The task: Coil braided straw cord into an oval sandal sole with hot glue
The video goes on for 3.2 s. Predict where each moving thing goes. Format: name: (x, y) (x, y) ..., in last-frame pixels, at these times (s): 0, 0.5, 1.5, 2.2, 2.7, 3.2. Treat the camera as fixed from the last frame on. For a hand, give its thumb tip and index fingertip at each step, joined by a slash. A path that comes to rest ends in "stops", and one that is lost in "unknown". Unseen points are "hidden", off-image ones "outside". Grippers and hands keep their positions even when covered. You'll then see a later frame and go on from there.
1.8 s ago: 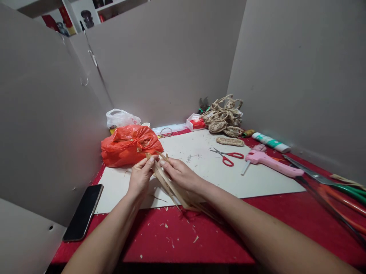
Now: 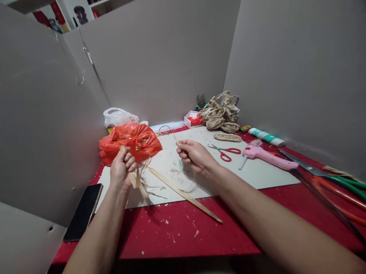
bunch of straw strips: (136, 177) (153, 190) (151, 193) (149, 195) (157, 177) (149, 191)
left hand: (125, 148)/(127, 150) (157, 154)/(160, 166) (155, 154)/(156, 175) (161, 162)/(161, 170) (163, 165)/(166, 173) (163, 162)/(162, 169)
right hand: (174, 145)/(179, 147) (160, 158)/(155, 156) (161, 163)/(163, 164) (162, 162)/(158, 158) (161, 153)/(172, 168) (162, 161)/(163, 167)

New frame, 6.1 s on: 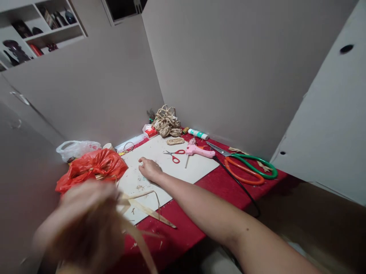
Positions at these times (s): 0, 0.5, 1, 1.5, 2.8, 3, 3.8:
bunch of straw strips: hidden (125, 196) (129, 195) (135, 194) (137, 190) (136, 191) (141, 186)
right hand: (139, 166)/(141, 162) (135, 165)/(136, 164) (127, 180)/(132, 181) (129, 178)/(135, 178) (136, 174)/(137, 173) (134, 173)/(137, 174) (133, 176)/(137, 174)

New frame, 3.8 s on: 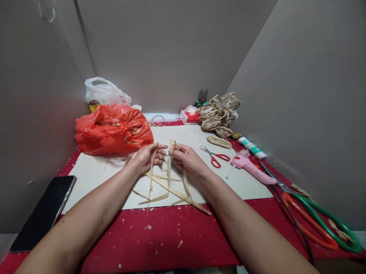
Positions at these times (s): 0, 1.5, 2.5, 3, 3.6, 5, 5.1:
bunch of straw strips: (169, 167) (169, 169) (147, 165) (165, 169) (168, 167) (192, 157) (186, 152)
left hand: (157, 145)/(166, 148) (165, 149)/(161, 150) (155, 139)/(147, 144) (157, 138)/(166, 141) (167, 148)/(164, 148) (124, 98)/(125, 100) (101, 70)/(117, 81)
right hand: (169, 154)/(173, 153) (170, 149)/(174, 153) (293, 116)/(277, 130) (165, 153)/(168, 155) (167, 151)/(171, 153) (193, 133)/(193, 133) (201, 130)/(200, 130)

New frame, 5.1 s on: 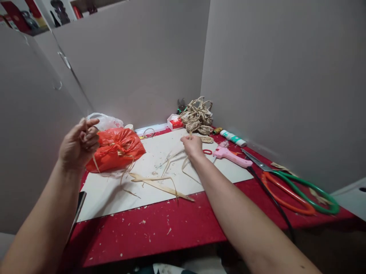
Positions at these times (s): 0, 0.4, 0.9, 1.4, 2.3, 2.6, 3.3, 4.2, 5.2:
bunch of straw strips: (174, 156) (171, 155) (154, 165) (156, 170) (154, 169) (154, 166) (154, 170) (141, 178) (143, 179)
left hand: (88, 122)/(97, 124) (133, 155)/(132, 154) (152, 146)/(152, 146) (153, 150)/(151, 151) (153, 153)/(152, 153) (146, 147)/(144, 150) (153, 149)/(149, 152) (153, 148)/(151, 151) (158, 153)/(158, 158)
right hand: (180, 135)/(181, 135) (164, 140)/(166, 142) (151, 152)/(153, 154) (154, 155)/(154, 163) (151, 158)/(151, 167) (156, 146)/(150, 154) (153, 145)/(148, 142) (149, 150)/(146, 147) (151, 147)/(158, 154)

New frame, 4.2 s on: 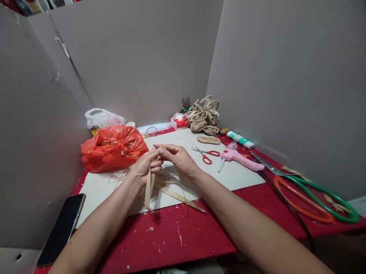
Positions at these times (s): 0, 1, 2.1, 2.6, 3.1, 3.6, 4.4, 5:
bunch of straw strips: (150, 181) (152, 182) (153, 179) (152, 180) (159, 179) stops
left hand: (164, 148)/(159, 152) (169, 154)/(168, 159) (166, 151)/(166, 155) (167, 153)/(166, 157) (166, 157)/(167, 159) (164, 159)/(166, 163) (162, 156)/(163, 159) (163, 158)/(166, 159)
right hand: (159, 151)/(154, 146) (163, 147)/(169, 155) (169, 140)/(161, 136) (164, 149)/(166, 154) (164, 150)/(168, 157) (162, 151)/(169, 160) (164, 155)/(163, 157) (167, 156)/(165, 159)

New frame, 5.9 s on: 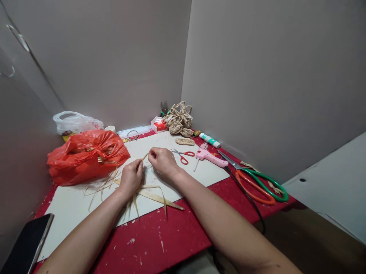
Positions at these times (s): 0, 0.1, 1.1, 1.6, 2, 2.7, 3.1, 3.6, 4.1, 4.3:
bunch of straw strips: (136, 188) (136, 188) (135, 184) (131, 186) (130, 190) (132, 198) (131, 199) (128, 195) (130, 199) (129, 200)
oval braided straw sole: (185, 141) (185, 141) (185, 141) (185, 141) (185, 141) (180, 142) (174, 145) (144, 167) (147, 173) (148, 173)
left hand: (142, 164)/(146, 162) (142, 164)/(146, 163) (137, 158)/(140, 161) (144, 159)/(143, 160) (145, 162)/(146, 162) (147, 165)/(147, 164) (144, 164)/(144, 164) (136, 158)/(136, 159) (143, 162)/(145, 162) (145, 163)/(148, 162)
right hand: (150, 155)/(149, 158) (150, 155)/(149, 157) (147, 157)/(145, 160) (147, 160)/(144, 162) (147, 163)/(145, 164) (179, 143)/(180, 139) (171, 143)/(172, 140) (144, 166)/(148, 161) (144, 162)/(145, 164) (146, 162)/(147, 165)

